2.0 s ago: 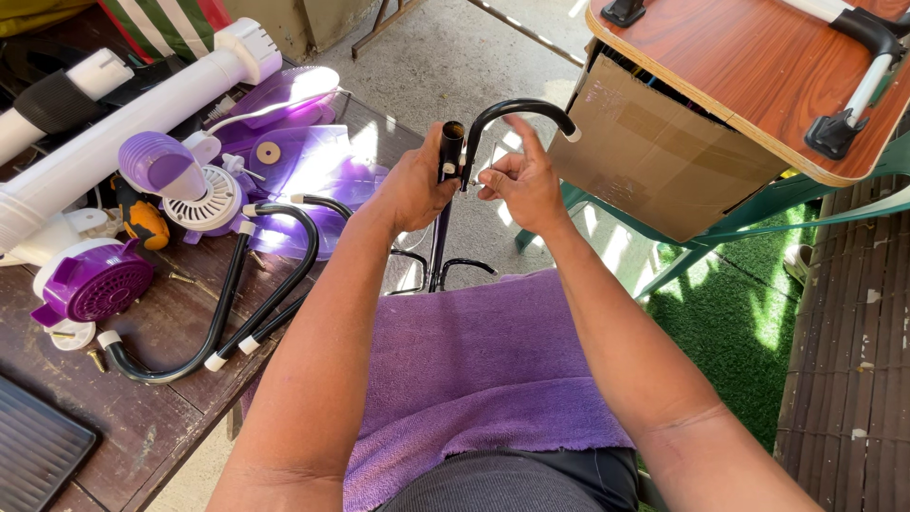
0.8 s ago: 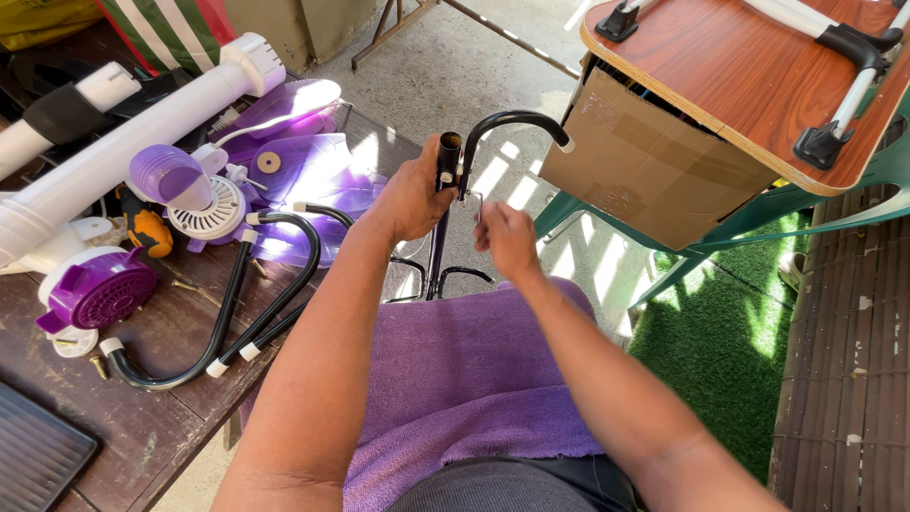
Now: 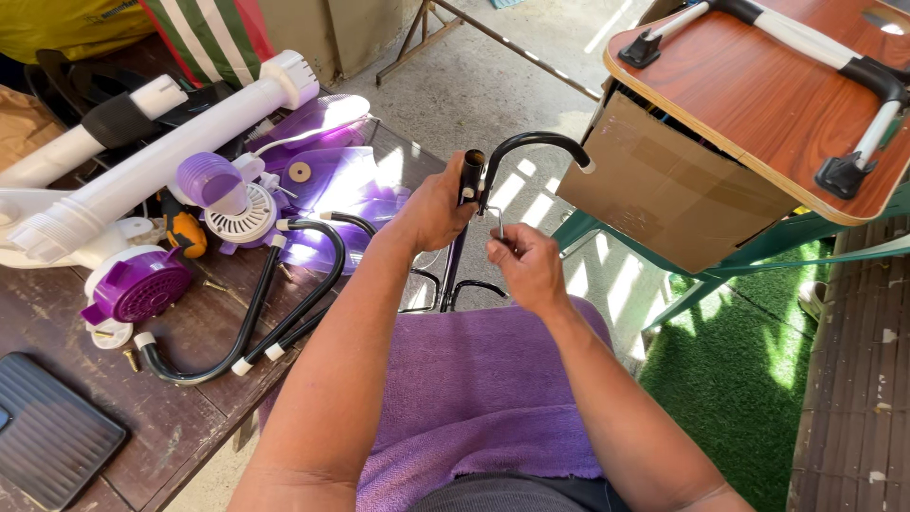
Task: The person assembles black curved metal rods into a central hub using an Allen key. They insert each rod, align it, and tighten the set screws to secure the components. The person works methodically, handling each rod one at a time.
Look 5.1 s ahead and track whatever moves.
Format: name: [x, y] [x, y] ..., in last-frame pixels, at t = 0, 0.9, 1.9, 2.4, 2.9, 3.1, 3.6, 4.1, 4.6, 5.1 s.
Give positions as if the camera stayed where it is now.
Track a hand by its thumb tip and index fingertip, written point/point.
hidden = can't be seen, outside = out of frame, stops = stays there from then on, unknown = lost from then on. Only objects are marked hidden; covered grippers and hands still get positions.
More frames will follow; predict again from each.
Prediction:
black metal stand pole: [462, 220] [461, 218] [476, 230] [475, 227] [487, 225] [478, 237] [480, 252] stops
black curved rod with white tips: [518, 139] [518, 136] [543, 153] [505, 108] [526, 118] [521, 125] [530, 127] stops
black curved rod with white tips: [237, 353] [237, 353] [237, 353] [237, 353] [237, 353] [237, 353] [237, 353] [222, 321] [278, 305] [561, 97]
silver Allen key: [500, 223] [500, 207] [519, 193] [496, 201] [615, 184] hidden hidden hidden hidden hidden
small brass screw: [287, 273] [287, 273] hidden hidden hidden hidden hidden hidden hidden [597, 213]
left hand: [470, 207]/[467, 162] [472, 206]/[470, 162] [488, 222]/[485, 179] [494, 214]/[474, 178] [508, 232]/[486, 184] [485, 237]/[462, 185] [209, 292]/[215, 293] [246, 322]/[230, 309] [251, 308]/[280, 276] [517, 198]/[488, 132]
right hand: [495, 237]/[494, 241] [497, 206]/[511, 207] [518, 171]/[516, 190] [501, 188]/[488, 200] [600, 188]/[598, 181] [523, 206]/[515, 202] [275, 280]/[290, 268] [282, 273]/[292, 258] [399, 200]/[392, 208] [595, 224]/[580, 217]

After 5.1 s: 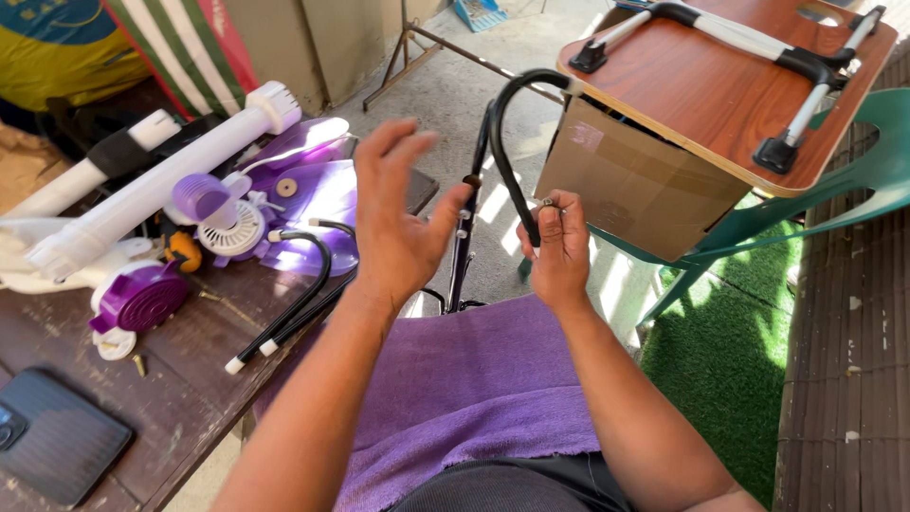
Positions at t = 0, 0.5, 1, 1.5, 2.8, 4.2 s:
black metal stand pole: [464, 235] [468, 227] [479, 214] [470, 205] [475, 218] [473, 219]
black curved rod with white tips: [483, 131] [485, 119] [497, 105] [483, 97] [489, 107] [489, 110]
black curved rod with white tips: [502, 102] [512, 116] [521, 117] [521, 124] [525, 146] [519, 153]
small brass screw: [549, 203] [516, 212] [517, 195] [517, 178] [507, 197] [501, 198]
left hand: [465, 192]/[430, 136] [498, 228]/[487, 205] [509, 210]/[502, 195] [501, 201]/[490, 182] [503, 214]/[494, 191] [500, 215]/[494, 196]
right hand: [548, 213]/[537, 209] [515, 216]/[510, 215] [510, 210]/[507, 207] [525, 182]/[524, 178] [512, 193]/[509, 199] [507, 201]/[509, 201]

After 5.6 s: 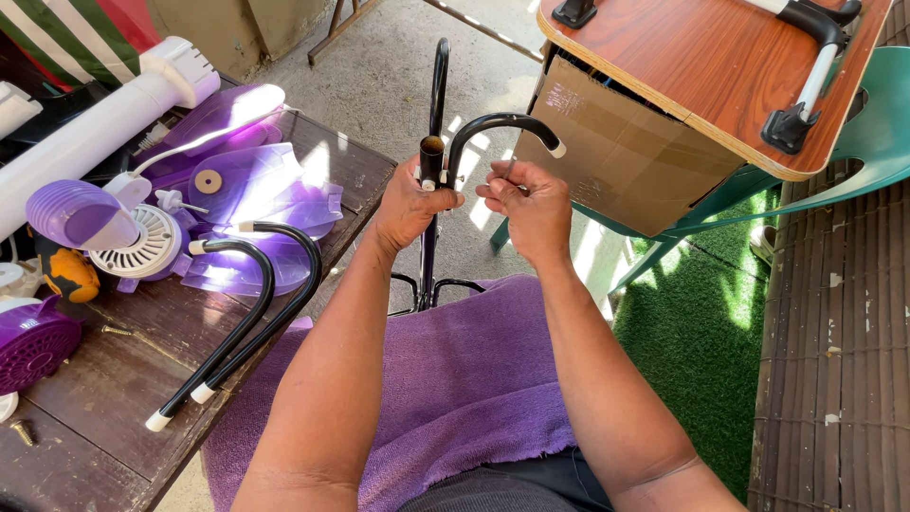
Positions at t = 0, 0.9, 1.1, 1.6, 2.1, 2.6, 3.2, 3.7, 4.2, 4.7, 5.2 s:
silver Allen key: [509, 185] [472, 182] [471, 183] [484, 157] [469, 191] [474, 175] [479, 162] [477, 184] [473, 199] [470, 176] [475, 169]
right hand: [495, 183]/[493, 172] [468, 187]/[475, 185] [468, 188]/[471, 189] [471, 172]/[485, 129] [475, 179]/[465, 213] [476, 149]/[481, 153] [486, 141]/[482, 144] [477, 202]/[479, 208] [473, 220]/[466, 229] [474, 153]/[475, 169] [478, 141]/[473, 163]

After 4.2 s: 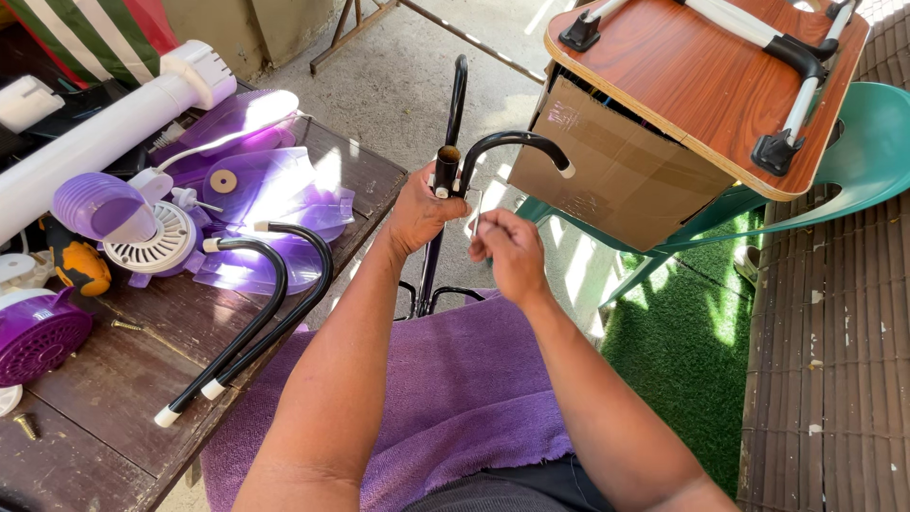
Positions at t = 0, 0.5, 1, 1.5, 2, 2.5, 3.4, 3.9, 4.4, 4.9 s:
black metal stand pole: [438, 216] [436, 215] [436, 217] [442, 226] [449, 232] stops
black curved rod with white tips: [459, 87] [453, 87] [455, 92] [467, 105] [481, 116] stops
black curved rod with white tips: [492, 139] [488, 135] [489, 139] [498, 156] [508, 172] stops
black curved rod with white tips: [272, 303] [272, 303] [272, 303] [272, 303] [272, 303] [272, 303] [260, 314] [259, 321] [281, 323] [247, 253]
black curved rod with white tips: [317, 289] [317, 289] [317, 289] [317, 289] [317, 289] [317, 289] [290, 315] [282, 319] [283, 312] [285, 305]
silver Allen key: [479, 208] [479, 184] [482, 178] [499, 192] [291, 294] [268, 296] [226, 298] [215, 298] [272, 281] [322, 266]
left hand: [468, 209]/[463, 186] [465, 210]/[461, 188] [465, 209]/[463, 185] [469, 223]/[467, 191] [282, 309]/[274, 291] [82, 389]/[77, 389] [237, 371]/[197, 338] [246, 366]/[220, 333] [238, 358]/[222, 341] [185, 325]/[164, 325]
right hand: [479, 227]/[472, 236] [484, 163]/[483, 178] [486, 152]/[479, 173] [516, 153]/[506, 169] [312, 285]/[311, 276] [116, 314]/[126, 293] [253, 298]/[259, 282] [237, 301]/[227, 292] [206, 293]/[202, 284] [291, 268]/[298, 267]

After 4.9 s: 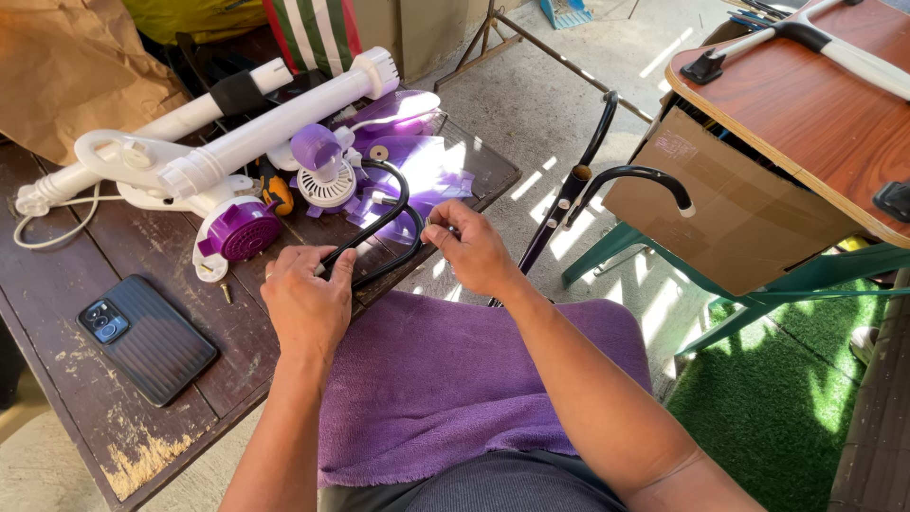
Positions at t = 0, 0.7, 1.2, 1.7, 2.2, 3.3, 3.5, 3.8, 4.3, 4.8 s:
black curved rod with white tips: [604, 121] [604, 121] [596, 115] [599, 111] [597, 111] stops
silver Allen key: [449, 230] [615, 239] [604, 235] [599, 229] hidden hidden [607, 243] [616, 234] [616, 215] [604, 211]
left hand: [348, 253]/[333, 252] [569, 256]/[547, 193] [580, 239]/[573, 227] [583, 235]/[574, 210] [581, 236]/[571, 208] [582, 228]/[573, 202] stops
right hand: [427, 227]/[430, 229] [594, 233]/[600, 227] [577, 231]/[582, 225] [578, 225]/[582, 216] [594, 215]/[581, 227] [582, 202]/[573, 222] [605, 219]/[591, 223] [604, 227]/[595, 230] [606, 215]/[606, 210] [599, 214]/[600, 211]

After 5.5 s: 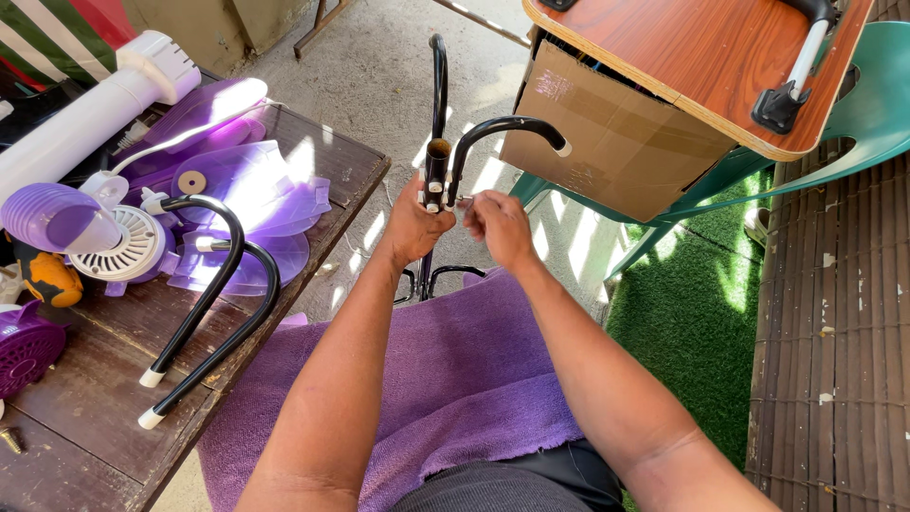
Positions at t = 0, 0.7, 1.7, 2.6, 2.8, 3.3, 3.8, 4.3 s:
silver Allen key: [469, 205] [468, 206] [464, 195] [477, 203] [472, 198] [468, 204] [473, 229] [476, 229]
right hand: [474, 196]/[461, 210] [477, 242]/[467, 216] [473, 189]/[477, 183] [472, 202]/[472, 204] [479, 197]/[471, 184] [477, 199]/[461, 210] [472, 193]/[473, 242] [468, 204]/[468, 218]

